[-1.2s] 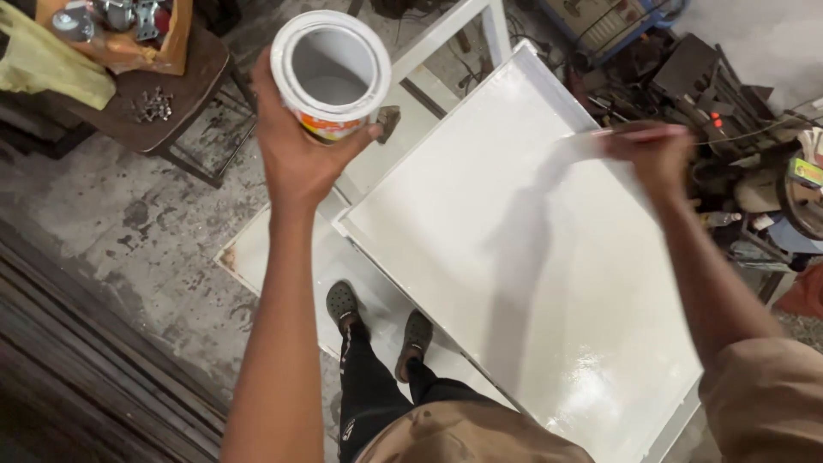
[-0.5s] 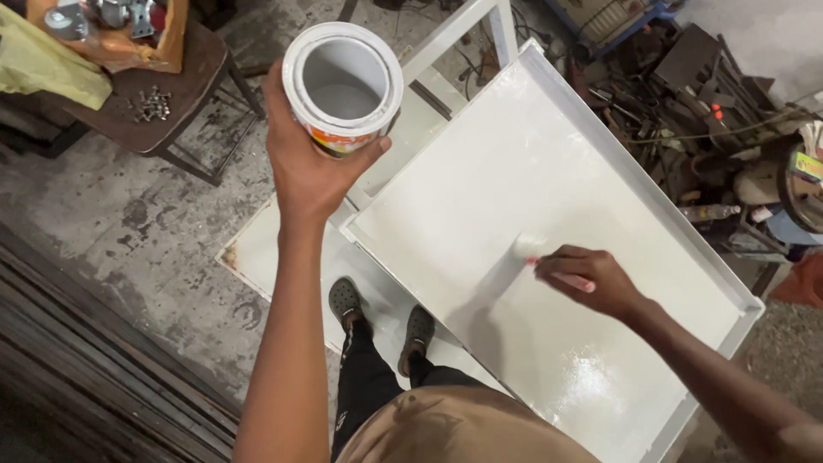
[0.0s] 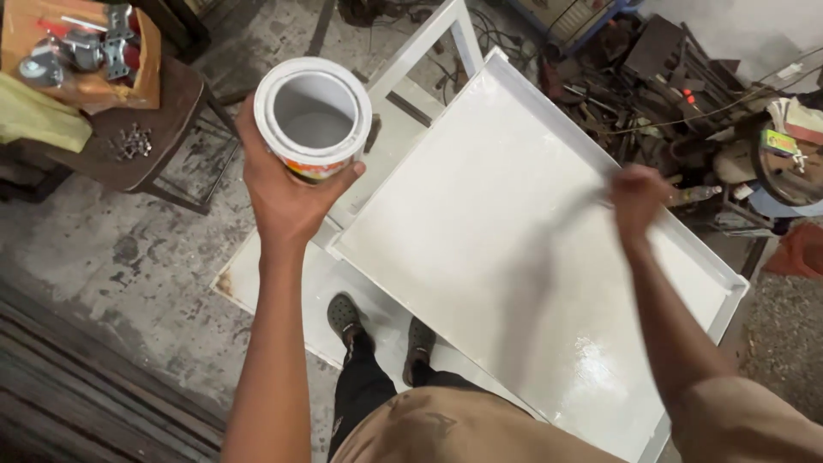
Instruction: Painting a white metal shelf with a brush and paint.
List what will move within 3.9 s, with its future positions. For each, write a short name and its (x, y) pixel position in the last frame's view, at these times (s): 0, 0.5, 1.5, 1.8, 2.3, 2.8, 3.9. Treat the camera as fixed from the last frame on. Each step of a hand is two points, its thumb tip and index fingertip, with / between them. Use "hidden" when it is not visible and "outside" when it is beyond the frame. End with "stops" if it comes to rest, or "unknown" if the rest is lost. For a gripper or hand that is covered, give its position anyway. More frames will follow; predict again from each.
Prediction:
open paint can: (314, 118) (313, 115) (305, 116) (305, 117) (298, 113) (283, 107) (293, 94)
pink-handled paintbrush: (630, 190) (428, 205) (402, 296) (572, 106) (452, 292) (510, 213) (507, 265)
left hand: (365, 162)/(266, 87) (361, 161)/(262, 89) (355, 161)/(253, 92) (355, 161)/(252, 93) (354, 155)/(253, 87) (338, 147)/(244, 92) (343, 135)/(255, 78)
right hand: (623, 173)/(620, 179) (424, 200)/(417, 193) (405, 285)/(395, 281) (565, 100)/(569, 94) (464, 279)/(458, 282) (510, 217)/(506, 210) (537, 241)/(512, 266)

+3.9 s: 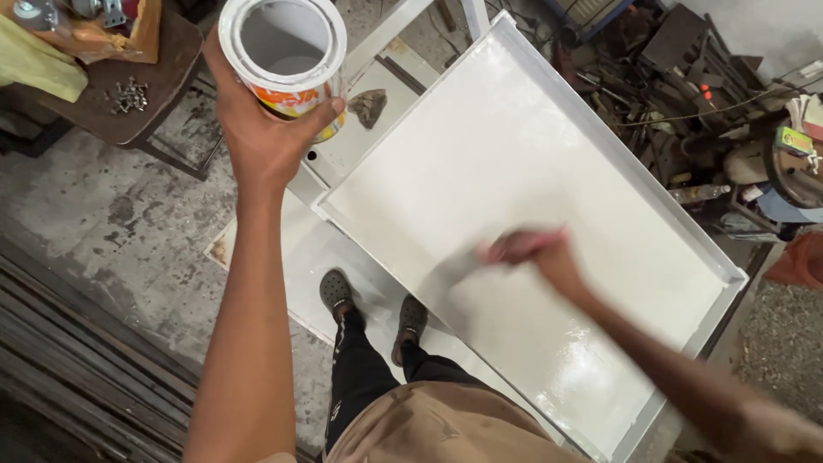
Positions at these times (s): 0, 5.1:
pink-handled paintbrush: (504, 251) (771, 248)
right hand: (536, 227)/(509, 252) (748, 253)/(746, 253)

